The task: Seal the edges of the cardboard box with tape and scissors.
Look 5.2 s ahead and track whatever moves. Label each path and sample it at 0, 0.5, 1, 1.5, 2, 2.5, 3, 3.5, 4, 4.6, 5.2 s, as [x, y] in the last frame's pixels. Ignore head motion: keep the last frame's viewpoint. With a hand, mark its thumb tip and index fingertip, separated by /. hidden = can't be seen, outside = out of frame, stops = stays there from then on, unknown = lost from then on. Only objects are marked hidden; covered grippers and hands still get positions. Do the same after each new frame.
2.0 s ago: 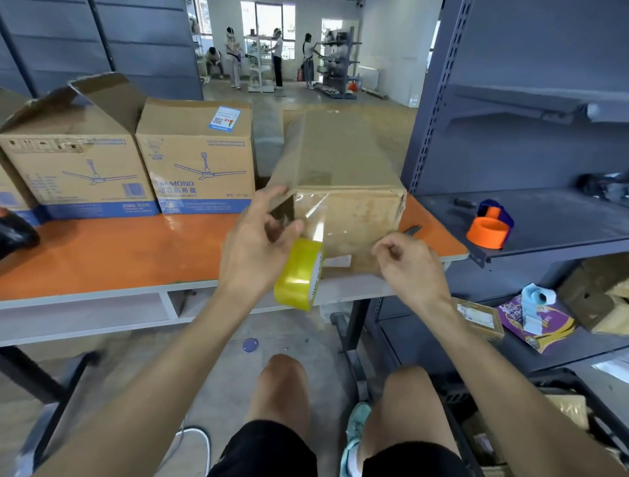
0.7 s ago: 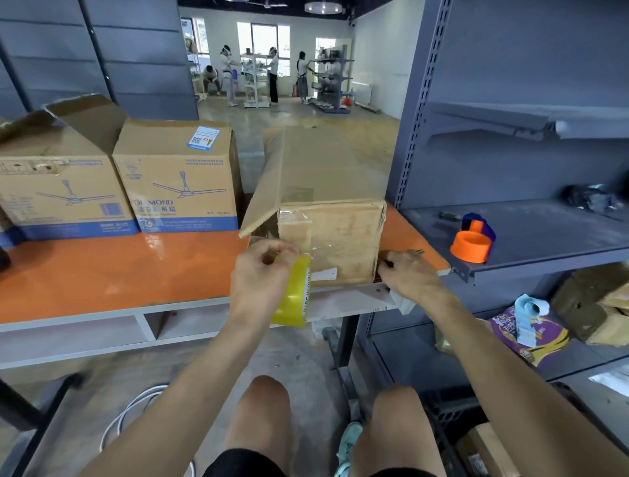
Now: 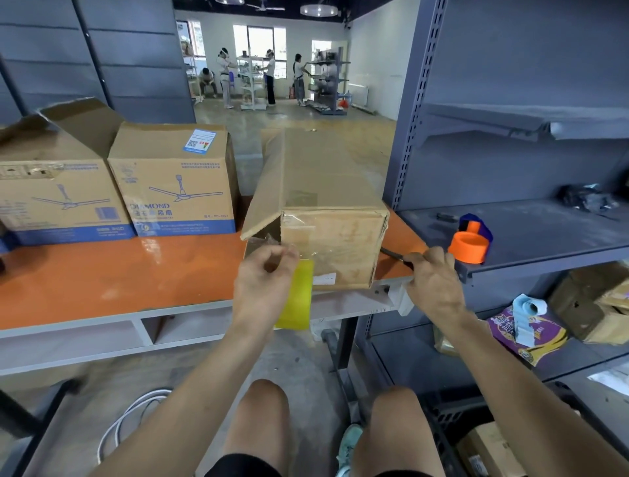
yellow tape roll: [296, 294] [301, 293] [301, 293] [298, 294] [295, 295] [296, 293] [295, 293] [293, 292] [295, 313] [293, 325] [342, 275]
black-handled scissors: [401, 259] [418, 268] [440, 258] [386, 268] [364, 252] [452, 282] [386, 259] hidden hidden [400, 258] [400, 258]
left hand: [293, 246]/[298, 254] [298, 251]/[302, 254] [300, 255]/[304, 255] [300, 253]/[300, 255] [301, 252]/[303, 254] [304, 248]/[303, 257] [298, 233]/[304, 253] [297, 233]/[302, 251] [304, 270]/[306, 275] [305, 285]/[307, 284] [339, 225]/[341, 221]
right hand: [418, 280]/[411, 258] [423, 279]/[427, 285] [438, 283]/[433, 268] [391, 281]/[376, 274] [377, 266]/[353, 251] [474, 284]/[448, 287] [399, 262]/[396, 257] [276, 213]/[273, 195] [293, 223]/[293, 193] [291, 248]/[293, 195] [333, 261]/[363, 215]

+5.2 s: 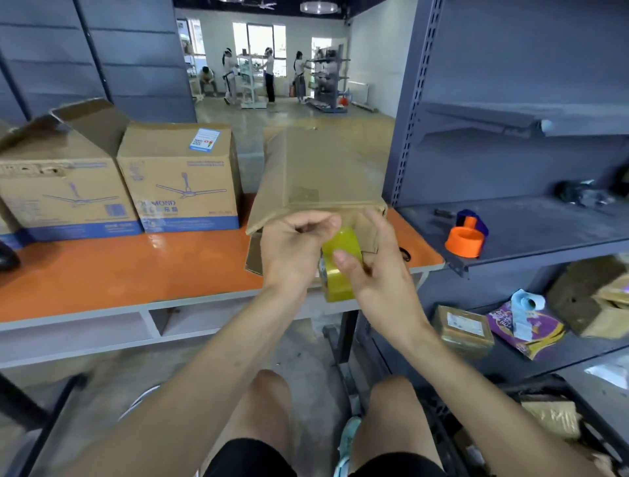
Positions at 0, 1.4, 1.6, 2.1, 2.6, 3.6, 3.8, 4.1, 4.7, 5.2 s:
yellow tape roll: [341, 266] [343, 259] [344, 259] [343, 265] [344, 294] [334, 295] [334, 293] [332, 296] [329, 297] [324, 310]
black-handled scissors: [404, 254] [404, 254] [404, 254] [404, 254] [404, 254] [410, 261] [437, 273] [428, 261] [404, 241] [399, 188]
left hand: [338, 219]/[340, 215] [338, 185]/[332, 181] [330, 186]/[309, 162] [347, 200]/[354, 192] [335, 251]/[327, 263] [340, 250]/[341, 262] [339, 252]/[341, 258] [339, 252]/[341, 260] [342, 245]/[341, 259] [342, 260]/[340, 274]
right hand: [333, 253]/[361, 209] [341, 227]/[338, 221] [340, 228]/[339, 221] [339, 237]/[344, 227] [341, 265]/[344, 254] [421, 270]/[418, 268] [459, 284]/[444, 282] [440, 280]/[428, 269] [414, 258]/[396, 243] [406, 220]/[402, 185]

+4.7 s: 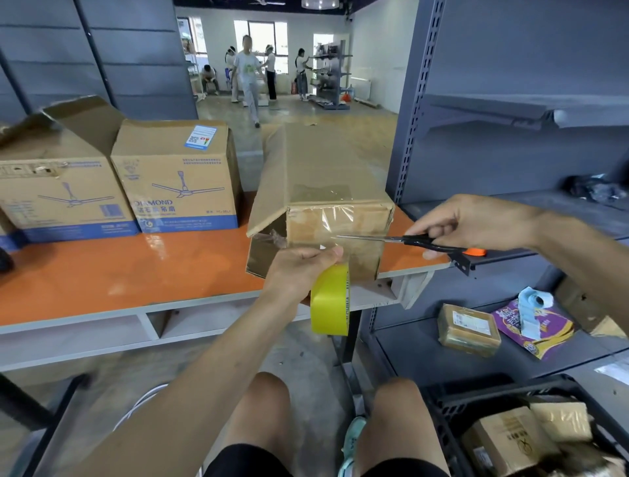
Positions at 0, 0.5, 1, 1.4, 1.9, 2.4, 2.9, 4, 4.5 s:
yellow tape roll: [330, 299] [325, 313] [323, 307] [318, 309] [344, 286] [355, 279] [410, 253] [380, 251] [379, 252]
black-handled scissors: [409, 240] [403, 184] [313, 192] [372, 166] [414, 190] [396, 246] hidden hidden hidden
left hand: [343, 245]/[342, 259] [343, 260]/[342, 275] [337, 250]/[337, 270] [333, 258]/[337, 266] [354, 241]/[359, 243] [365, 231]/[367, 234] [409, 205]/[418, 215] [374, 169]/[365, 181] [371, 173]/[375, 175]
right hand: [420, 258]/[400, 242] [411, 218]/[406, 180] [327, 214]/[333, 183] [351, 200]/[380, 164] [399, 199]/[404, 197] [412, 247]/[410, 238] [402, 230]/[418, 204] [387, 208]/[386, 201] [384, 212]/[389, 209]

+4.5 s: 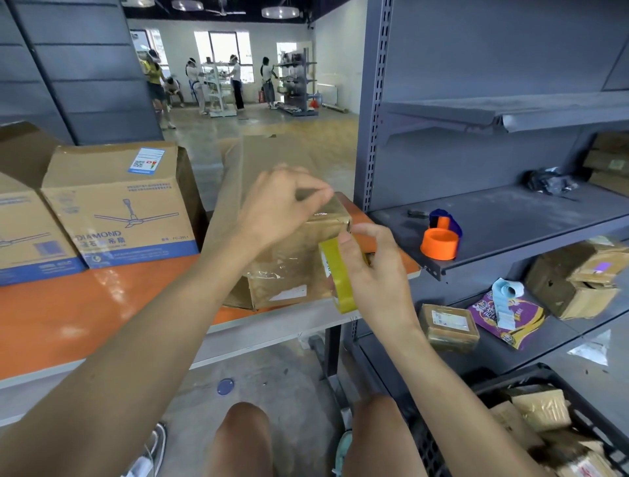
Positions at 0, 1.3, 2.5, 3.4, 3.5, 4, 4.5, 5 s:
yellow tape roll: [342, 274] [353, 284] [336, 292] [327, 293] [326, 293] [325, 294] [323, 293] [281, 311]
black-handled scissors: hidden [374, 264] [432, 266] [421, 250] [439, 260] [364, 264] [366, 272] [366, 272]
left hand: [327, 190]/[332, 192] [330, 247]/[320, 250] [333, 246]/[335, 258] [337, 245]/[332, 249] [337, 245]/[332, 250] [336, 246]/[332, 251] [331, 249]/[327, 254] [289, 259]/[294, 264]
right hand: [343, 232]/[349, 227] [389, 268]/[375, 257] [438, 290]/[428, 272] [434, 268]/[419, 259] [456, 274]/[437, 267] [377, 262]/[378, 260] [324, 216]/[320, 199] [320, 248]/[327, 202]

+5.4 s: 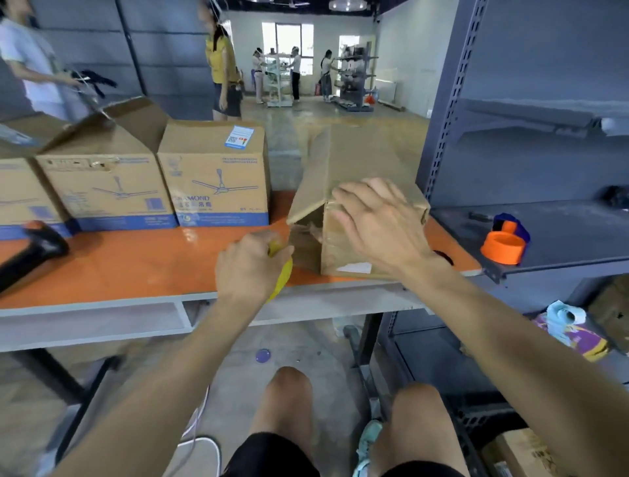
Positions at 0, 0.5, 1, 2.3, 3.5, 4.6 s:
yellow tape roll: [278, 269] [225, 254] stops
left hand: [291, 244]/[281, 249] [256, 259]/[259, 237] [297, 210]/[297, 200] [328, 207]/[333, 182] [410, 204]/[434, 161] [350, 179]/[352, 148]
right hand: [342, 206]/[344, 188] [335, 220]/[330, 190] [357, 203]/[353, 188] [429, 205]/[419, 187] [396, 232]/[430, 184] [384, 184]/[379, 172]

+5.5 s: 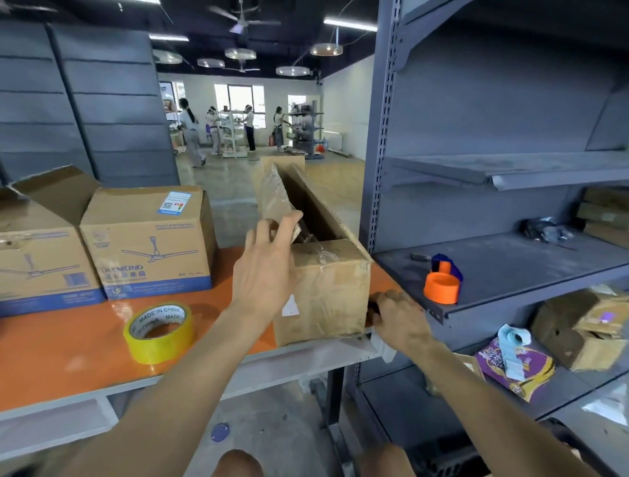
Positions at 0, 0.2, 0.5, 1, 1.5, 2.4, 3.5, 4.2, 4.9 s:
long plain cardboard box: [314, 258] [310, 257] [301, 258] [306, 254] [303, 252] [303, 251] [311, 255] [311, 258] [304, 257]
black-handled scissors: [374, 309] [370, 306] [375, 296] [315, 246] [283, 235] [292, 225] [361, 212] [397, 282] [383, 305]
left hand: [280, 255]/[297, 211] [265, 266]/[283, 214] [252, 264]/[259, 213] [262, 259]/[265, 202] [265, 261]/[259, 202] [258, 263]/[263, 205] [274, 258]/[296, 214] [316, 256]/[318, 259] [296, 268]/[306, 271]
right hand: [377, 312]/[374, 301] [378, 307]/[382, 299] [381, 304]/[385, 309] [311, 253]/[304, 266] [281, 235]/[272, 267] [287, 219]/[279, 241] [359, 225]/[355, 222] [397, 301]/[398, 280] [402, 333]/[388, 300]

